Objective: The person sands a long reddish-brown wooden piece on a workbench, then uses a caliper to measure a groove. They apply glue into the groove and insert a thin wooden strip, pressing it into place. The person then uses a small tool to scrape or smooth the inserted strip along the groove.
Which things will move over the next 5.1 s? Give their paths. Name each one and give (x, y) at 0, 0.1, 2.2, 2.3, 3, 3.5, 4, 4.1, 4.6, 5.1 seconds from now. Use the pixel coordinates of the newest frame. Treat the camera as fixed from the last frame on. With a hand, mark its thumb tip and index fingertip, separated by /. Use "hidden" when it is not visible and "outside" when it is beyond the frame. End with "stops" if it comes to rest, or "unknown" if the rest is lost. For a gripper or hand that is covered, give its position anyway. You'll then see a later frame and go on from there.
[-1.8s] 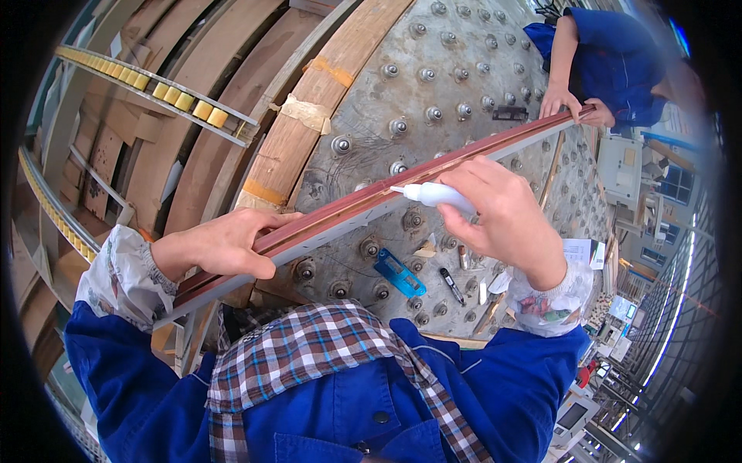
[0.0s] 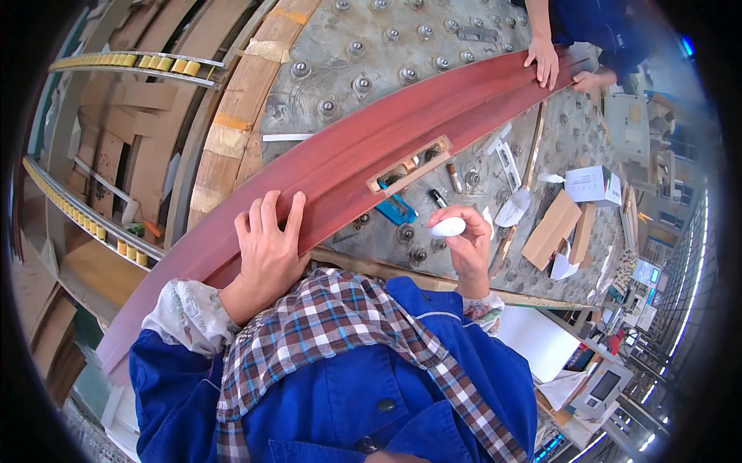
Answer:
white glue bottle: (449, 227) (449, 230) (413, 222) (413, 222) (414, 219) (416, 213) (416, 218) (424, 213) (450, 201) (451, 203)
left hand: (302, 254)/(300, 195) (302, 249)/(300, 194) (315, 248)/(284, 206) (315, 247)/(285, 205) (317, 248)/(287, 207) (320, 246)/(289, 209) (316, 245)/(283, 207) (314, 245)/(282, 207) stops
right hand: (447, 240)/(443, 220) (446, 241)/(442, 220) (403, 228)/(411, 216) (403, 228)/(411, 215) (405, 225)/(413, 212) (409, 220)/(414, 205) (412, 225)/(416, 210) (419, 220)/(425, 208) (442, 202)/(450, 196) (442, 202)/(450, 199)

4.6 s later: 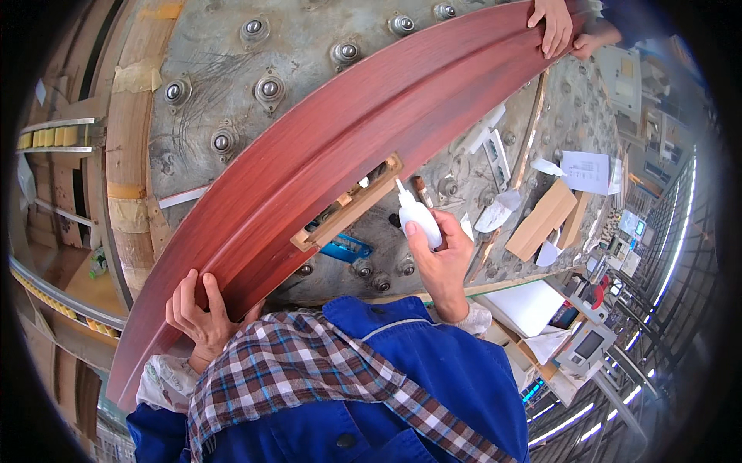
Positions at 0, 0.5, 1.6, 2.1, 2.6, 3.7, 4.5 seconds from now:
long reddish-brown wooden piece: (313, 168) (315, 169) (314, 158) (308, 126) (330, 80) (331, 84) (300, 129)
white glue bottle: (419, 221) (420, 220) (422, 234) (447, 224) (523, 138) (547, 67) (438, 195)
left hand: (257, 297)/(208, 271) (258, 298)/(207, 272) (226, 297)/(203, 260) (182, 324)/(158, 245) (159, 307)/(158, 227) (157, 306)/(159, 226) (180, 307)/(173, 221)
right hand: (407, 225)/(419, 212) (407, 226)/(418, 215) (403, 232)/(414, 219) (408, 215)/(424, 200) (458, 137)/(474, 118) (484, 84)/(485, 72) (413, 191)/(422, 156)

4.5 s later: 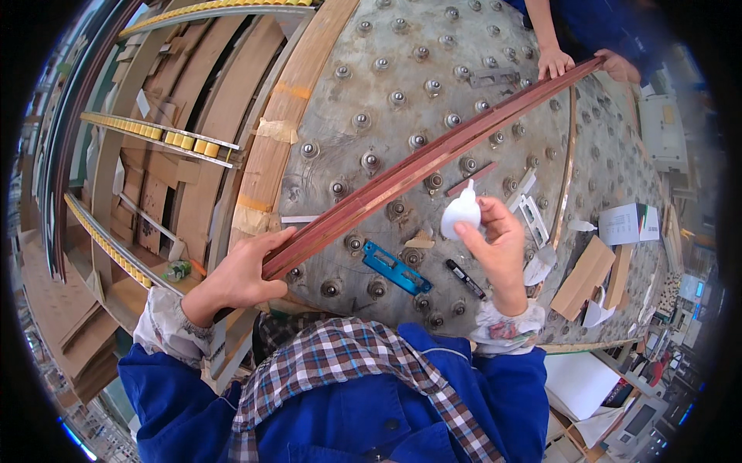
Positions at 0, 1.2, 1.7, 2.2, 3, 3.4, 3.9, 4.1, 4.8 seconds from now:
long reddish-brown wooden piece: (388, 188) (393, 195) (393, 178) (399, 164) (396, 183) (397, 184) (413, 172) (419, 170) (392, 193)
white glue bottle: (461, 215) (482, 246) (484, 236) stops
brown wax filler stick with pale wrapper: (477, 248) (477, 248) (477, 248) (477, 248) (477, 248) (477, 248) (477, 248) (489, 252) (368, 297)
small flat white scraper: (512, 285) (512, 285) (512, 285) (512, 285) (455, 270) (431, 243) (410, 267) stops
black marker pen: (466, 279) (466, 279) (466, 279) (452, 286) (460, 293) stops
left hand: (280, 286)/(291, 231) (291, 285)/(293, 229) (284, 274)/(292, 223) (281, 265)/(295, 221) (295, 273)/(299, 223) (298, 273)/(297, 222) (292, 269)/(293, 220) (293, 267)/(294, 221) (352, 313)/(359, 274)
right hand: (455, 227)/(462, 206) (477, 241)/(488, 233) (480, 252)/(495, 244) (468, 283)/(475, 279) (456, 268)/(461, 260) (429, 243)/(439, 241) (437, 257)/(445, 255) (478, 249)/(487, 247) (382, 314)/(385, 301)

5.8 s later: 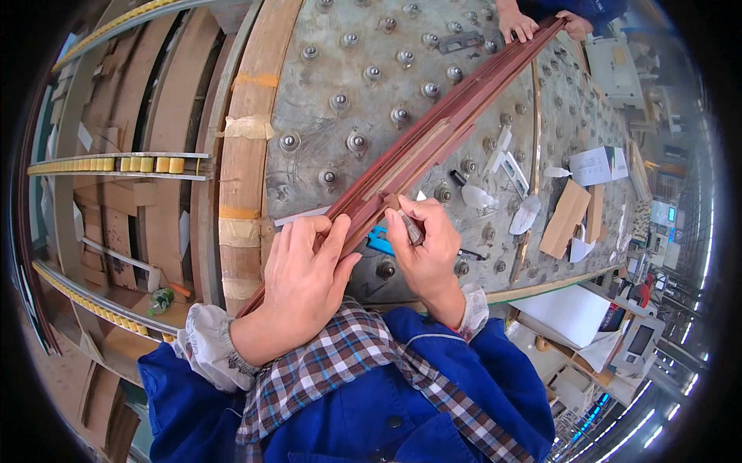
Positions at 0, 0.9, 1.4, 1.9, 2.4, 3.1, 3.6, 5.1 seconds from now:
brown wax filler stick with pale wrapper: (405, 219) (399, 217) (403, 218) (402, 219) (400, 218) (402, 217) (399, 212) (423, 219)
right hand: (384, 214)/(402, 200) (379, 213)/(396, 199) (383, 213)/(399, 199) (381, 216)/(397, 201) (381, 213)/(397, 201) (383, 215)/(399, 200) (379, 210)/(394, 195) (392, 195)/(413, 208)

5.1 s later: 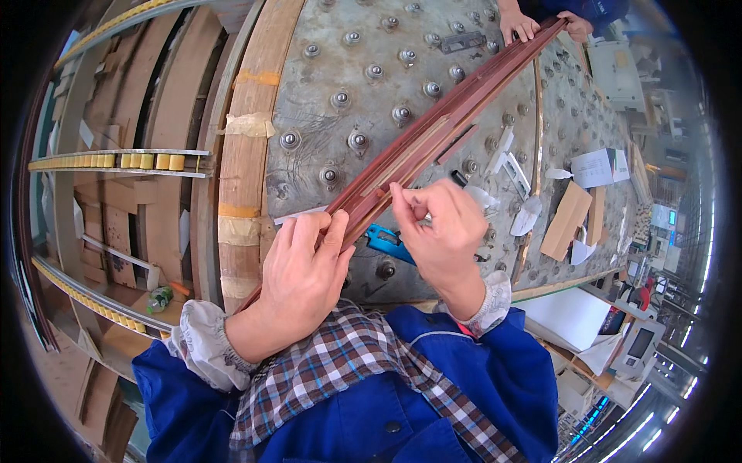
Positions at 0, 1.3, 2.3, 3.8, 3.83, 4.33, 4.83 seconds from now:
right hand: (394, 194)/(414, 207) (388, 196)/(408, 214) (387, 190)/(408, 204) (390, 197)/(408, 209) (398, 190)/(416, 202) (401, 215)/(402, 194) (367, 247)/(361, 228)

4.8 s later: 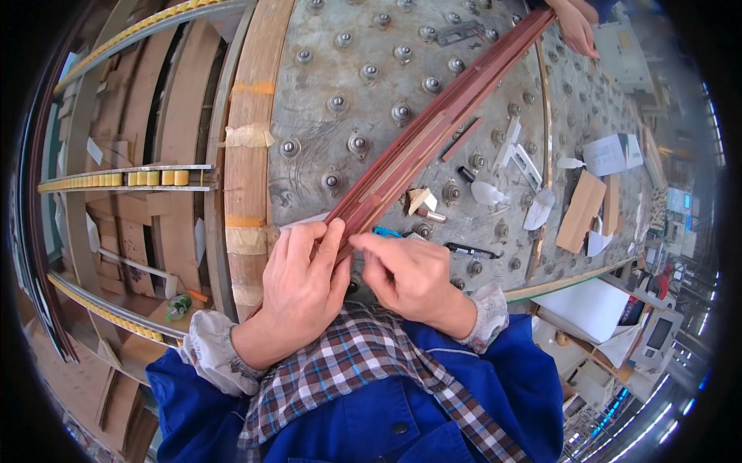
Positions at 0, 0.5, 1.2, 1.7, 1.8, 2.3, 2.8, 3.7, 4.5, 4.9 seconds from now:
right hand: (368, 253)/(359, 235) (381, 248)/(363, 216) (382, 246)/(367, 203) (407, 205)/(406, 179) (405, 207)/(400, 183) (397, 209)/(392, 191) (403, 200)/(408, 184) (400, 173)/(438, 191) (355, 213)/(398, 236) (370, 199)/(406, 227)

